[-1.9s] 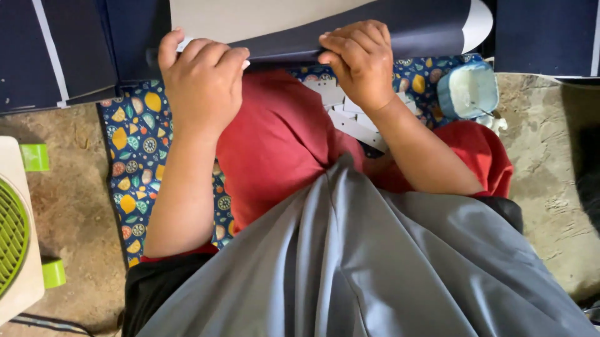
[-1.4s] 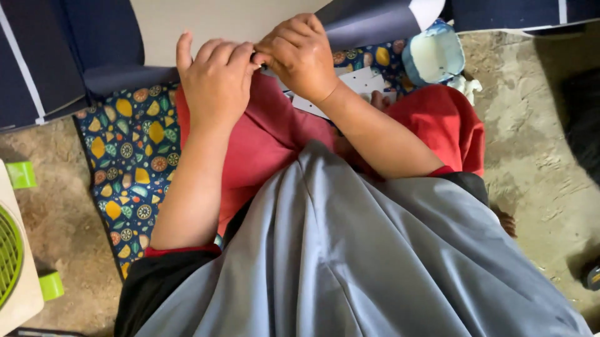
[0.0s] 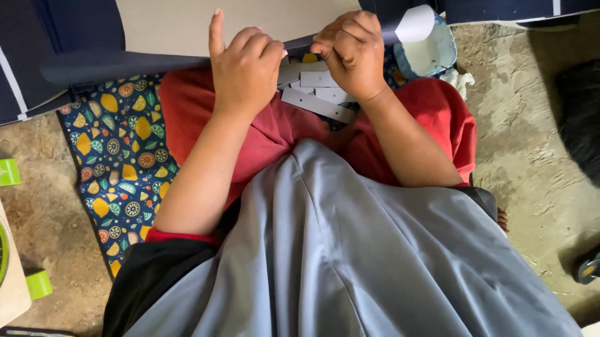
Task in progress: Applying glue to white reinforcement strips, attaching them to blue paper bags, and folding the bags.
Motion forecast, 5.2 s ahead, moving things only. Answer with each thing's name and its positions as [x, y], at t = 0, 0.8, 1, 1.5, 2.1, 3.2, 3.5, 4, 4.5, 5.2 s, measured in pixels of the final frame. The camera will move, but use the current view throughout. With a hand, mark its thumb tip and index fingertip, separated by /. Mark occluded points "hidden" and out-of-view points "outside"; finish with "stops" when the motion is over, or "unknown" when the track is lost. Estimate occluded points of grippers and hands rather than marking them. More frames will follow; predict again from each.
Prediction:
navy POLO paper bag sheet: [234, 28] [241, 19] [240, 19] [249, 34] [242, 34] [240, 41] [229, 47] [208, 59] [205, 57] [221, 20]
left hand: [281, 44]/[278, 48] [270, 44]/[268, 49] [265, 42]/[263, 50] [251, 45]/[250, 56] [242, 50]/[241, 59] [268, 71]/[268, 71] [209, 87]/[210, 87] [138, 107]/[131, 109] [131, 119]/[124, 124] [247, 88]/[251, 91]
right hand: [305, 44]/[317, 43] [301, 49]/[309, 39] [323, 48]/[336, 37] [381, 41]/[394, 36] [371, 54]/[379, 38] [284, 74]/[280, 69] [294, 71]/[292, 73] [300, 59]/[302, 62] [308, 53]/[307, 54] unknown

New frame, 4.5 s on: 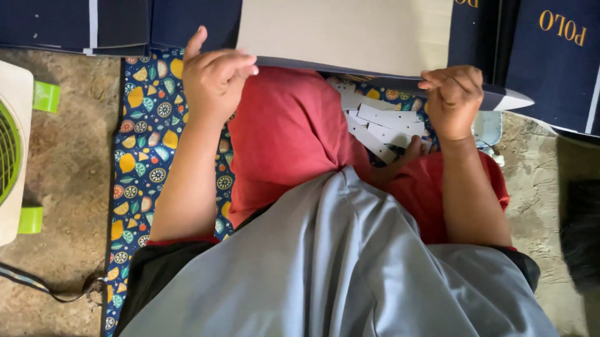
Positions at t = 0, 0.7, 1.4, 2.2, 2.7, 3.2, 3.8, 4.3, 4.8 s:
navy POLO paper bag sheet: [347, 39] [387, 16] [423, 16] outside [427, 2] [444, 39] [425, 40] [407, 52] [390, 41]
left hand: [257, 60]/[252, 62] [370, 79]/[373, 83] [400, 77]/[408, 55] [276, 24]/[254, 24] [325, 18]/[313, 10] outside [310, 11]/outside [307, 8]/outside outside

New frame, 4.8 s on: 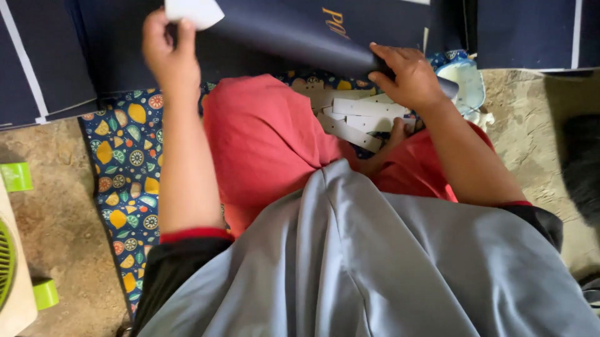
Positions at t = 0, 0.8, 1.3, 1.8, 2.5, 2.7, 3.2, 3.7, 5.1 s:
navy POLO paper bag sheet: [319, 33] [326, 62] [317, 64] [320, 64] [316, 64] [314, 66] [314, 63] [308, 60] [291, 55]
left hand: [189, 22]/[178, 15] [233, 70]/[186, 30] [239, 75]/[237, 76] [278, 73]/[275, 74] [281, 72]/[275, 73] [273, 69]/[267, 74] [280, 73]/[276, 73] [312, 79]/[309, 78] [283, 71]/[280, 72]
right hand: [374, 78]/[373, 46] [301, 87]/[303, 64] [297, 88]/[297, 67] [299, 88]/[297, 69] [314, 89]/[322, 63] [334, 87]/[343, 64] [335, 83]/[343, 74] [327, 87]/[334, 75] unknown

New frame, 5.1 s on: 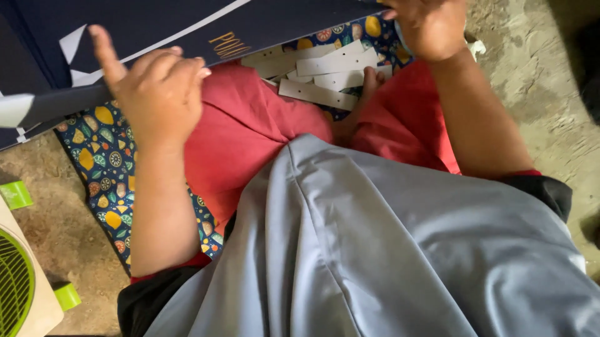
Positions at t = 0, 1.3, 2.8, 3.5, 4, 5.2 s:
navy POLO paper bag sheet: [206, 37] [286, 14] [194, 50] [92, 121] outside outside
left hand: [204, 59]/[200, 60] [147, 108]/[150, 108] [98, 180]/[30, 153] [155, 127]/[84, 96] [158, 121]/[110, 104] [128, 105]/[91, 81]

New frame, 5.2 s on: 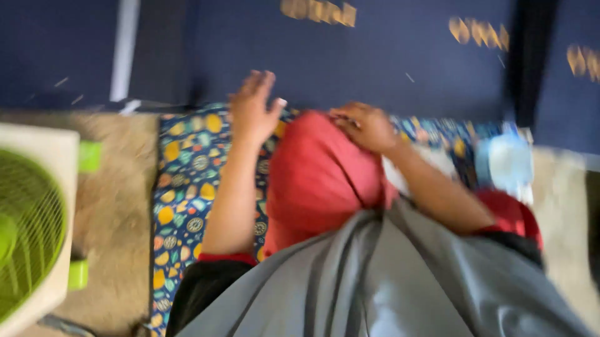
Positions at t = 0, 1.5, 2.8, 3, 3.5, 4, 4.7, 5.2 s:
navy POLO paper bag sheet: [356, 56] [356, 56] [356, 56] [353, 32] [390, 32] [403, 37] [430, 49] [403, 48]
white reinforcement strip: hidden [448, 134] [402, 171] [404, 169] [422, 168] stops
left hand: [280, 102]/[269, 73] [424, 138]/[422, 145] [385, 106]/[393, 86] [387, 99]/[389, 87] [409, 77]/[410, 72] [412, 94]/[425, 65] [380, 67]/[374, 51] [354, 79]/[357, 77]
right hand: [344, 120]/[337, 110] [513, 145]/[534, 135] [427, 161]/[430, 148] [428, 160]/[431, 147] [472, 105]/[513, 77] [487, 97]/[508, 64] [460, 65]/[490, 13] [392, 89]/[404, 55]

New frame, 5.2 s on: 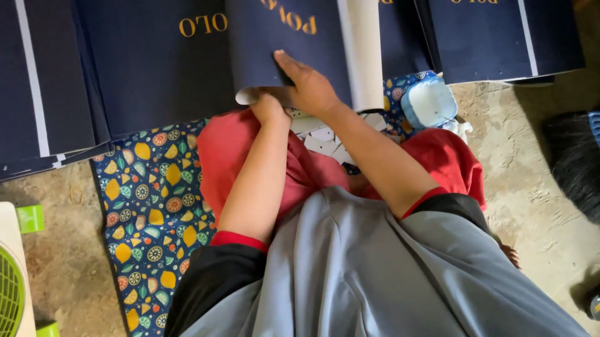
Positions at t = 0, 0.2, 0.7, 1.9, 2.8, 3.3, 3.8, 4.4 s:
navy POLO paper bag sheet: [272, 47] [270, 51] [280, 49] [254, 50] [521, 77] [524, 70] [511, 43] [511, 43]
navy POLO paper bag sheet: [403, 39] [403, 39] [403, 39] [403, 39] [403, 39] [403, 39] [403, 39] [225, 67]
left hand: [255, 87]/[260, 83] [262, 89]/[266, 83] [299, 88]/[282, 59] [274, 76]/[264, 76] [306, 90]/[305, 87] [306, 94]/[304, 88] [301, 97]/[295, 88] [298, 90]/[294, 71]
right hand: [286, 84]/[279, 51] [271, 88]/[268, 52] [302, 82]/[296, 80] [346, 63]/[346, 61] [565, 78]/[570, 75] [465, 74]/[472, 58] [325, 93]/[315, 75] [324, 66]/[322, 68]

